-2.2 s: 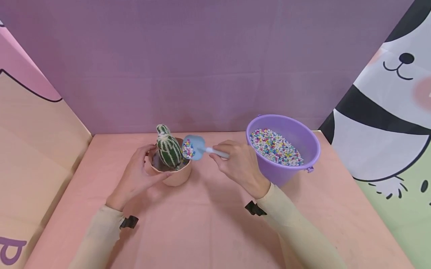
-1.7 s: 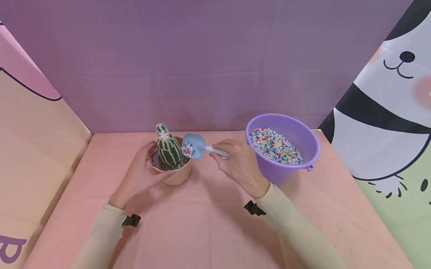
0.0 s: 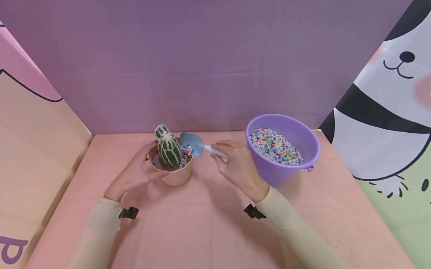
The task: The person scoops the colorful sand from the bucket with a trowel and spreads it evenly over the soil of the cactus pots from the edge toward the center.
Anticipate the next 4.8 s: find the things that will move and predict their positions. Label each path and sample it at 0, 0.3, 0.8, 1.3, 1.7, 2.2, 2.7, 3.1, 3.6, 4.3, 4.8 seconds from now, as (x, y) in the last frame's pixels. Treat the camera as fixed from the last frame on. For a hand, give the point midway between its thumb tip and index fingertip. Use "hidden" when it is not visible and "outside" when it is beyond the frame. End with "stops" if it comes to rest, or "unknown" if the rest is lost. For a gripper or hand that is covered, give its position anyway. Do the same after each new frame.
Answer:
light blue plastic trowel: (201, 146) (201, 146) (202, 146) (206, 146) (210, 147) (218, 142) (228, 138) (235, 137) (248, 136) (267, 134) (279, 136)
left hand: (175, 155) (175, 155) (177, 158) (176, 159) (172, 154) (164, 147) (168, 148) (183, 159) (201, 169) (218, 168) (233, 171)
right hand: (220, 150) (221, 150) (221, 151) (225, 151) (229, 151) (238, 148) (249, 145) (256, 142) (269, 142) (287, 140) (298, 141)

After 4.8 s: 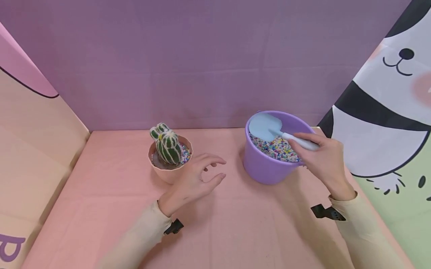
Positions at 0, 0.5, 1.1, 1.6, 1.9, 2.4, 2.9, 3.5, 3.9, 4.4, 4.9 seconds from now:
light blue plastic trowel: (278, 133) (282, 138) (291, 147) (301, 148) (301, 153) (282, 147) (283, 148) (286, 145) (289, 139) (292, 139) (294, 136)
left hand: (233, 168) (243, 166) (255, 154) (262, 143) stops
right hand: (297, 139) (300, 142) (308, 147) (318, 147) (317, 149) (294, 148) (295, 148) (302, 146) (307, 143) (310, 144) (313, 140)

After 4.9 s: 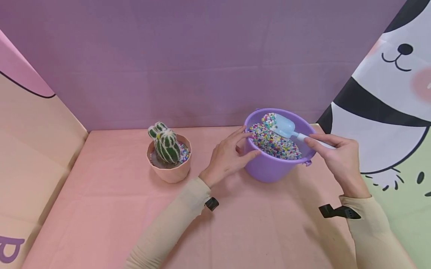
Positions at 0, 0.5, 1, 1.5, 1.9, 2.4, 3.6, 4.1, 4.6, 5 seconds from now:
light blue plastic trowel: (293, 134) (292, 135) (288, 135) (282, 135) (276, 137) (264, 137) (244, 142) (231, 145) (222, 147) (215, 148)
left hand: (262, 143) (262, 143) (255, 143) (246, 147) (240, 153) (223, 157) (194, 160) (177, 158) (167, 154) (163, 153)
right hand: (312, 138) (310, 139) (308, 139) (301, 139) (296, 140) (284, 140) (264, 144) (251, 146) (240, 151) (232, 151)

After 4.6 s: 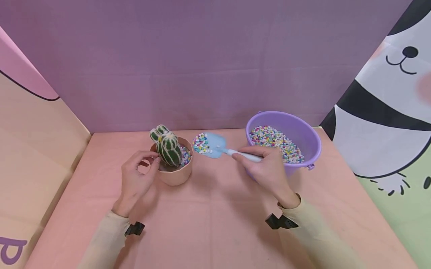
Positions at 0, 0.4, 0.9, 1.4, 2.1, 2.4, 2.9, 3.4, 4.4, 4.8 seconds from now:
light blue plastic trowel: (224, 149) (217, 151) (210, 151) stops
left hand: (169, 156) (165, 155) (167, 152) (173, 156) (173, 156) (174, 157) (176, 158) (175, 155) (178, 155) (180, 157)
right hand: (242, 154) (234, 153) (227, 153) (222, 152) stops

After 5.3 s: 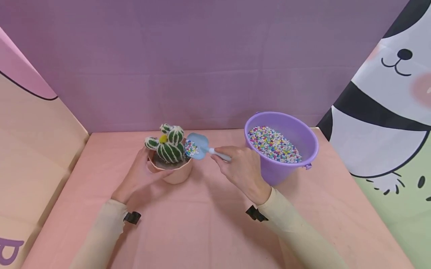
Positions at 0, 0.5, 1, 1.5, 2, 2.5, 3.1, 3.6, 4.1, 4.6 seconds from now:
light blue plastic trowel: (207, 149) (206, 149) (206, 148) (205, 149) (204, 149) (205, 148) (204, 148) (203, 148) (209, 151) (217, 149)
left hand: (180, 155) (179, 157) (178, 158) (180, 157) (179, 158) (180, 156) (176, 156) (177, 158) (178, 157) (168, 152)
right hand: (221, 152) (221, 152) (221, 152) (224, 154) (223, 154) (223, 154) (223, 154) (221, 154) (227, 154) (235, 153)

